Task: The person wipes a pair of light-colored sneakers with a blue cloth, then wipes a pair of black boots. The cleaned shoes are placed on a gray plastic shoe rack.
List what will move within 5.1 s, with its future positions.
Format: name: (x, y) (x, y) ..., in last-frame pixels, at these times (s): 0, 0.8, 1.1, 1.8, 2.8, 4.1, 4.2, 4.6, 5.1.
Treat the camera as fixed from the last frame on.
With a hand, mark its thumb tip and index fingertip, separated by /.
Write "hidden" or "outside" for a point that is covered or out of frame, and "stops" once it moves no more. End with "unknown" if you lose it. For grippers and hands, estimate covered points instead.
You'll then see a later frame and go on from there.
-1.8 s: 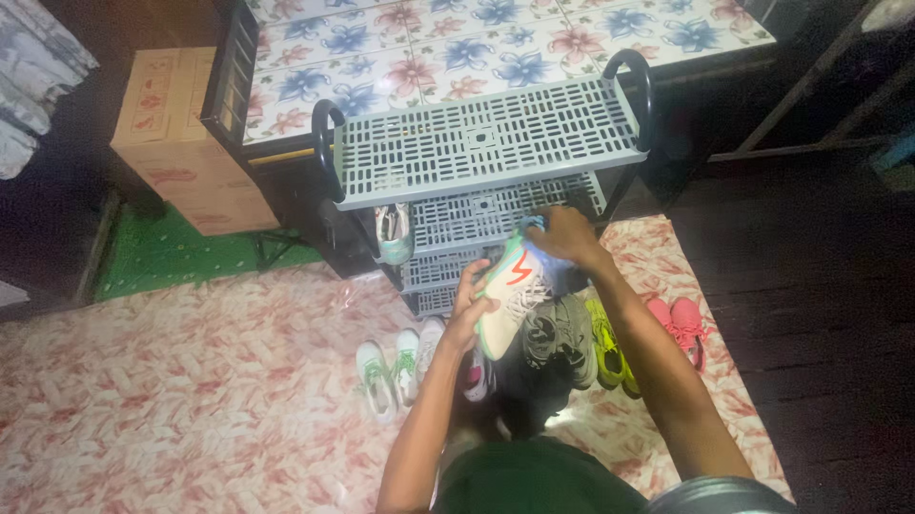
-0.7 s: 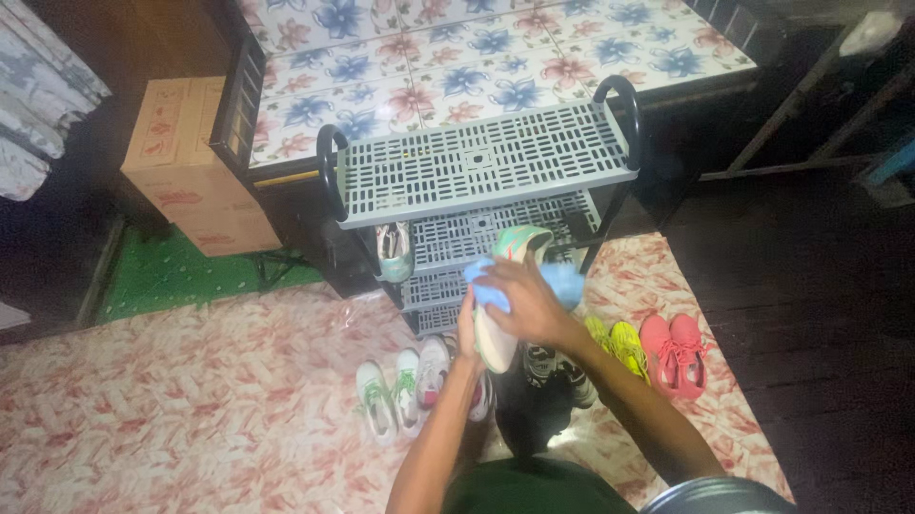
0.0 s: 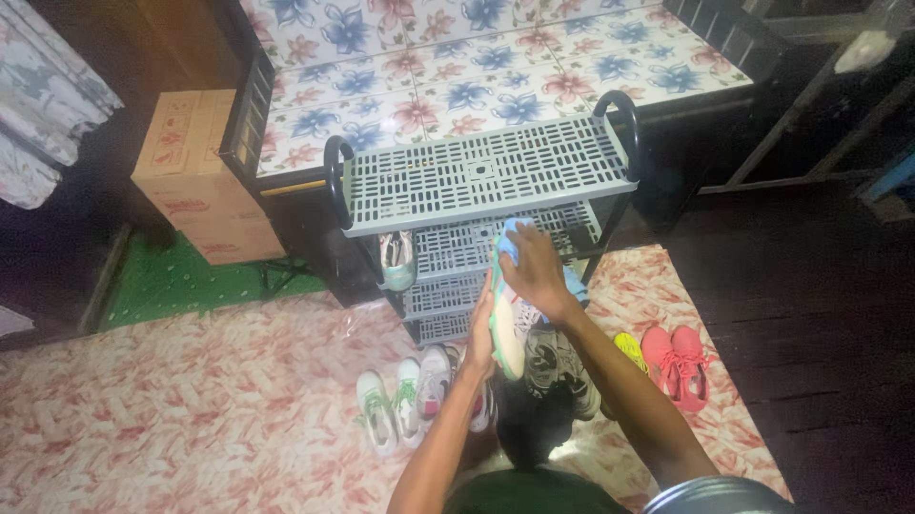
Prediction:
cream and mint sneaker with orange logo: (510, 311) (499, 281) (501, 315) (493, 273) (484, 283) (489, 298) (491, 300) (492, 292) (508, 316)
blue cloth: (523, 251) (493, 311) (499, 282) (488, 331) (506, 339) (537, 317) (539, 309) (507, 352) (558, 288)
left hand: (491, 295)/(494, 268) (470, 302)/(489, 284) (479, 303)/(484, 280) (471, 300)/(488, 280) (455, 283)/(489, 263) (471, 295)/(502, 286) (471, 295)/(498, 283) (466, 293)/(491, 281) (486, 306)/(515, 296)
right hand: (504, 256)/(510, 233) (479, 303)/(479, 277) (482, 264)/(489, 243) (468, 303)/(469, 272) (513, 351)/(504, 322) (546, 291)/(540, 260) (549, 283)/(549, 248) (513, 353)/(515, 314) (567, 248)/(560, 226)

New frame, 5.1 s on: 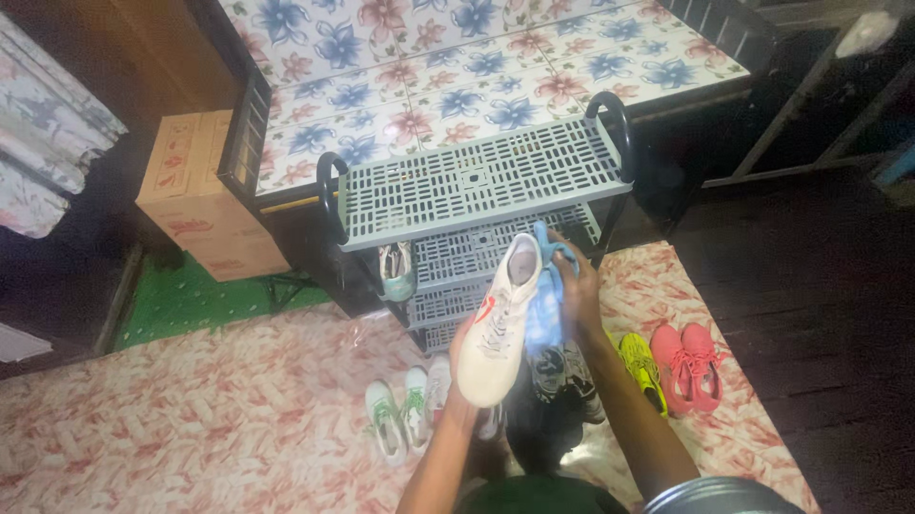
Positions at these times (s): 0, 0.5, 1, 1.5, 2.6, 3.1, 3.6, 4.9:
cream and mint sneaker with orange logo: (499, 323) (495, 303) (500, 322) (499, 319) (485, 282) (470, 279) (481, 275) (460, 271)
blue cloth: (546, 293) (518, 341) (565, 277) (528, 256) (481, 293) (490, 305) (490, 313) (474, 317)
left hand: (477, 313)/(505, 302) (471, 301)/(495, 289) (474, 311)/(505, 297) (480, 315)/(477, 284) (465, 301)/(459, 268) (462, 287)/(449, 255) (465, 291)/(455, 261) (448, 290)/(442, 265)
right hand: (554, 253)/(547, 231) (529, 321)/(532, 289) (541, 232)/(530, 239) (496, 271)/(486, 246) (478, 309)/(474, 276) (483, 312)/(480, 279) (483, 310)/(478, 272) (456, 328)/(461, 284)

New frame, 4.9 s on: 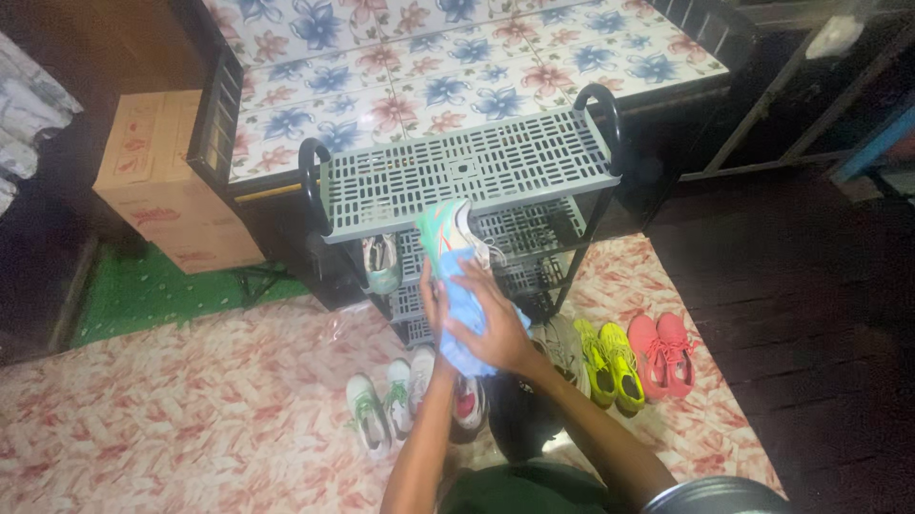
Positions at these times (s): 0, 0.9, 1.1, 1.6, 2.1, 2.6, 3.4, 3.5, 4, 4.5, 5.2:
cream and mint sneaker with orange logo: (452, 264) (462, 271) (467, 276) (469, 274) (469, 271) (494, 290) (491, 305) (493, 302) (504, 288) (505, 310) (496, 282)
blue cloth: (469, 313) (510, 325) (517, 322) (492, 363) (491, 375) (543, 298) (536, 278) (550, 252) (501, 338) (561, 230) (501, 310)
left hand: (440, 284)/(433, 258) (429, 276)/(459, 253) (435, 284)/(464, 264) (435, 283)/(466, 261) (434, 282)/(460, 257) (465, 289)/(494, 278) (478, 301)/(490, 279) (480, 300)/(495, 279) (464, 309)/(487, 267) (513, 349)/(492, 274) (486, 321)/(483, 287)
right hand: (450, 324)/(456, 279) (528, 327)/(524, 288) (525, 315)/(550, 276) (498, 384)/(489, 339) (496, 392)/(487, 350) (534, 300)/(551, 265) (532, 276)/(547, 241) (539, 255)/(559, 219) (498, 348)/(507, 308) (548, 216)/(584, 197) (495, 309)/(519, 275)

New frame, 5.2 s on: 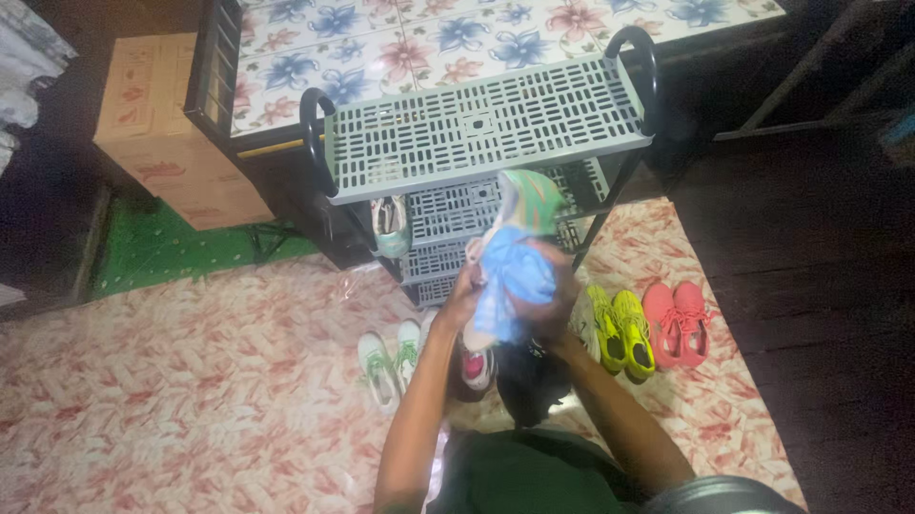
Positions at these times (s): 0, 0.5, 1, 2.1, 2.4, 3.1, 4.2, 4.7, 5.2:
cream and mint sneaker with orange logo: (509, 246) (497, 274) (492, 237) (497, 249) (497, 246) (503, 253) (499, 244) (489, 284) (494, 260)
blue cloth: (513, 277) (531, 223) (489, 301) (533, 256) (531, 280) (548, 266) (506, 284) (514, 238) (476, 296)
left hand: (496, 286)/(495, 251) (499, 275)/(498, 257) (472, 253)/(492, 246) (477, 251)/(500, 250) (473, 246)/(488, 233) (478, 248)/(497, 238) (466, 253)/(503, 244) (462, 268)/(491, 255) (470, 253)/(503, 247)
right hand: (507, 275)/(535, 241) (525, 212)/(549, 169) (482, 310)/(495, 267) (529, 243)/(553, 215) (531, 273)/(551, 245) (552, 250)/(551, 242) (507, 274)/(529, 247) (505, 224)/(531, 190) (481, 297)/(484, 256)

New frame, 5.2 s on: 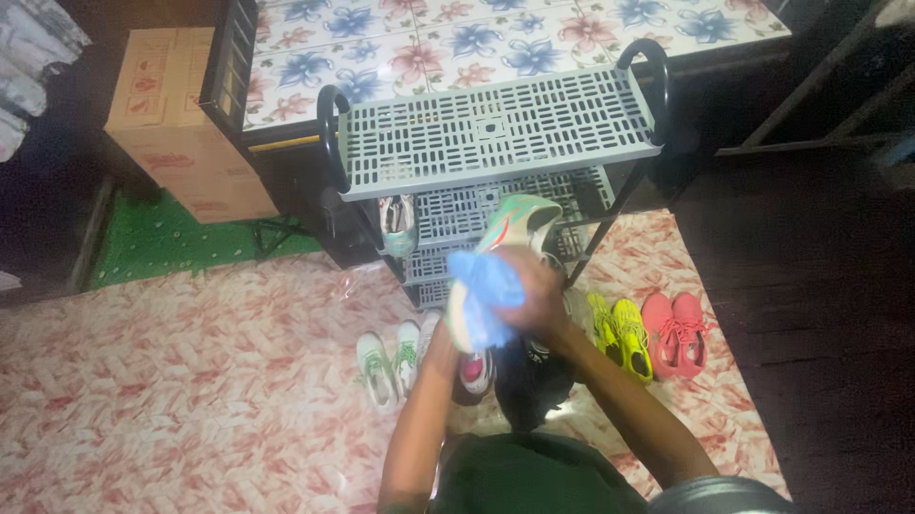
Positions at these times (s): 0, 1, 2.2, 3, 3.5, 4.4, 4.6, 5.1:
cream and mint sneaker with orange logo: (500, 257) (466, 270) (434, 139) (455, 121) (458, 116) (441, 115) (439, 105) (428, 113)
cream and mint sneaker with orange logo: (397, 221) (397, 221) hidden (401, 209) (399, 223) (373, 136) (367, 104) (378, 116)
blue cloth: (485, 293) (555, 268) (488, 240) (484, 191) (481, 195) (492, 201) (484, 200) (471, 197)
left hand: (477, 250)/(510, 245) (437, 254)/(474, 252) (411, 148)/(437, 178) (410, 245)/(397, 217) (408, 272)/(396, 242) (395, 215)/(384, 175) (394, 173)/(380, 139) (393, 174)/(377, 138)
right hand: (489, 293)/(495, 252) (552, 256)/(559, 216) (467, 218)/(461, 175) (448, 177)/(454, 150) (441, 176)/(446, 151) (452, 173)/(448, 147) (449, 171)/(444, 147) (433, 164)/(430, 139)

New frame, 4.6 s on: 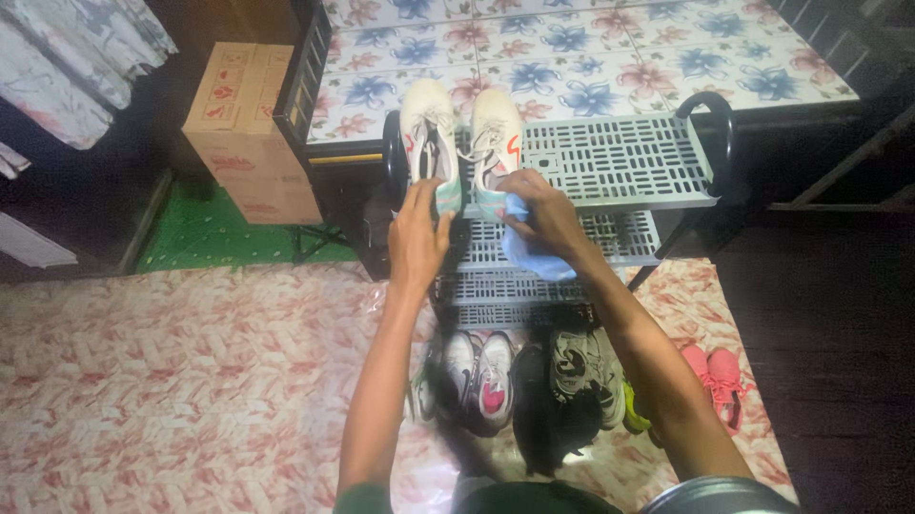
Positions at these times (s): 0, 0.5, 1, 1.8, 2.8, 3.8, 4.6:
blue cloth: (532, 247) (519, 242) (517, 239) (523, 236) (647, 394) (641, 443) (618, 399)
black boot: (535, 403) (535, 403) (535, 403) (535, 403) (535, 403) (535, 403) (557, 331)
left hand: (449, 212)/(441, 179) (445, 212)/(435, 176) (445, 208)/(439, 172) (450, 211)/(447, 173) (560, 442)/(563, 412) (549, 416)/(552, 405) (505, 336)/(511, 320)
right hand: (500, 215)/(499, 191) (485, 206)/(485, 182) (483, 202)/(481, 176) (489, 199)/(485, 176) (666, 371)/(641, 361) (653, 420)/(630, 415) (625, 362)/(603, 355)

